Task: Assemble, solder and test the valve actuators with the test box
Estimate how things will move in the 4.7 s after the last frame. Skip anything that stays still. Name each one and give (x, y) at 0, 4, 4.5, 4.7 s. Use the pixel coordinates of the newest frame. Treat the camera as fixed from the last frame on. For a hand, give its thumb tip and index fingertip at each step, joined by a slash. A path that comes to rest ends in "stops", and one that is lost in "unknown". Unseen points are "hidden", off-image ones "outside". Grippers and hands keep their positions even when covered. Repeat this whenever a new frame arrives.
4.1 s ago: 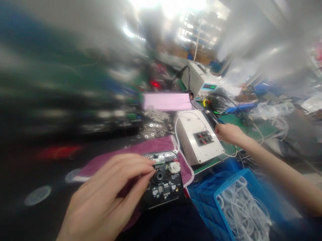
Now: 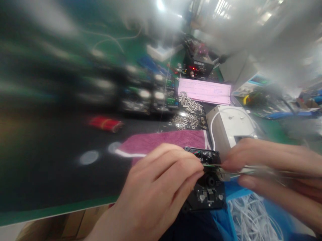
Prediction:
left hand: (192, 174)/(203, 172) (202, 188)/(199, 177) (200, 188)/(198, 175) (198, 184)/(196, 169)

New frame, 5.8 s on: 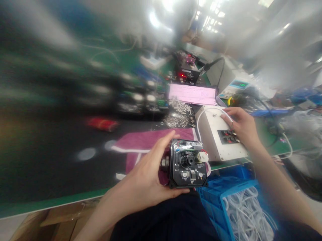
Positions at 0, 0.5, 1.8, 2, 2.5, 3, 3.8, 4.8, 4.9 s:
black valve actuator with circuit board and metal valve: (188, 164) (189, 148) (176, 141) stops
left hand: (185, 189)/(174, 134) (199, 165)/(169, 133) (180, 137)/(172, 123) (174, 131)/(172, 124) (172, 131)/(170, 123) (172, 131)/(170, 124) (172, 131)/(170, 124) (169, 130)/(168, 124) (168, 131)/(169, 124)
right hand: (224, 115)/(226, 115) (192, 174)/(212, 138) (182, 132)/(187, 119) (182, 133)/(187, 120) (182, 134)/(186, 120) (182, 135)/(185, 121) (182, 135)/(185, 122) (185, 133)/(186, 123) (185, 134)/(186, 123)

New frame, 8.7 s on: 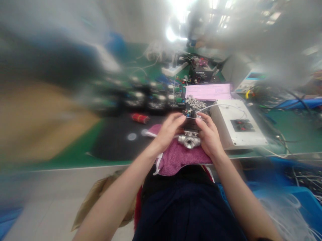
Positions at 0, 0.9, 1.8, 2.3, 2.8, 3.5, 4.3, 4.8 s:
left hand: (185, 116)/(184, 115) (184, 116)/(185, 115) (184, 117)/(185, 115) (184, 116)/(185, 116) (185, 117)/(185, 116) (186, 122)/(185, 115) stops

